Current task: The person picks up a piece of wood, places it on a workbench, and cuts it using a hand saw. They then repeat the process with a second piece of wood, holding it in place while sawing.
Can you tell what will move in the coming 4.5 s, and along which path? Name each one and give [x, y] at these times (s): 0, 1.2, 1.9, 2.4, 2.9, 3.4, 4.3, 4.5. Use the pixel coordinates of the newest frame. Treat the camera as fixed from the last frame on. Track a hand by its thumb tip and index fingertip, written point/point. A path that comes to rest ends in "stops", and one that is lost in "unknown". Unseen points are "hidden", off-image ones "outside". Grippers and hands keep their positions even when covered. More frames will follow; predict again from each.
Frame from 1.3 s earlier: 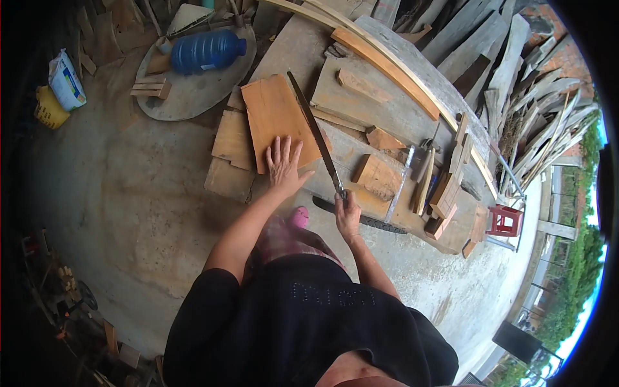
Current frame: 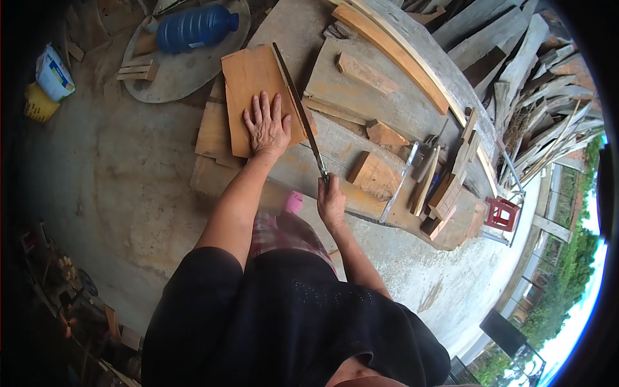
orange-brown wooden board: [261, 99] [262, 100] [213, 107] [181, 115] stops
hand saw: [304, 118] [304, 130] [256, 117] [222, 103] [224, 103] [238, 109] [250, 114] [221, 102]
left hand: [287, 116]/[277, 94] [288, 117]/[279, 96] [236, 111]/[199, 112] [200, 111]/[177, 121] [205, 105]/[190, 105] [207, 105]/[183, 105] stops
right hand: [321, 181]/[327, 177] [321, 192]/[328, 194] [285, 140]/[292, 137] [253, 120]/[254, 114] [251, 117]/[257, 112] [273, 130]/[278, 124] [287, 136]/[291, 131] [242, 115]/[247, 110]

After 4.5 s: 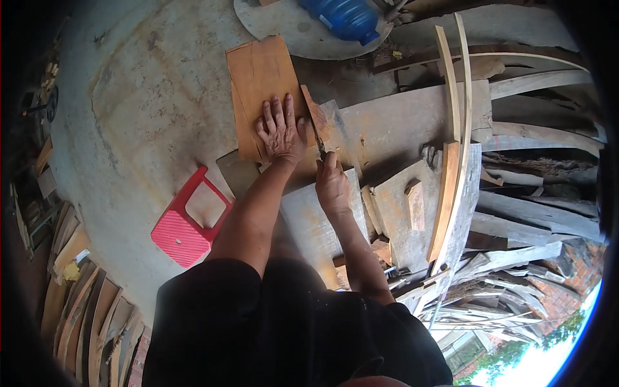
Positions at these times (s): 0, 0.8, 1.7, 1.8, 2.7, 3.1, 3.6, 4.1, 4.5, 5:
hand saw: [316, 134] [318, 137] [321, 146] [329, 167] [329, 175] [328, 164] [329, 173] stops
right hand: [321, 166]/[328, 166] [326, 174]/[333, 174] [329, 185]/[337, 185] [338, 215]/[346, 214] [338, 222]/[346, 223] [334, 207]/[343, 207] [339, 225]/[346, 225] stops

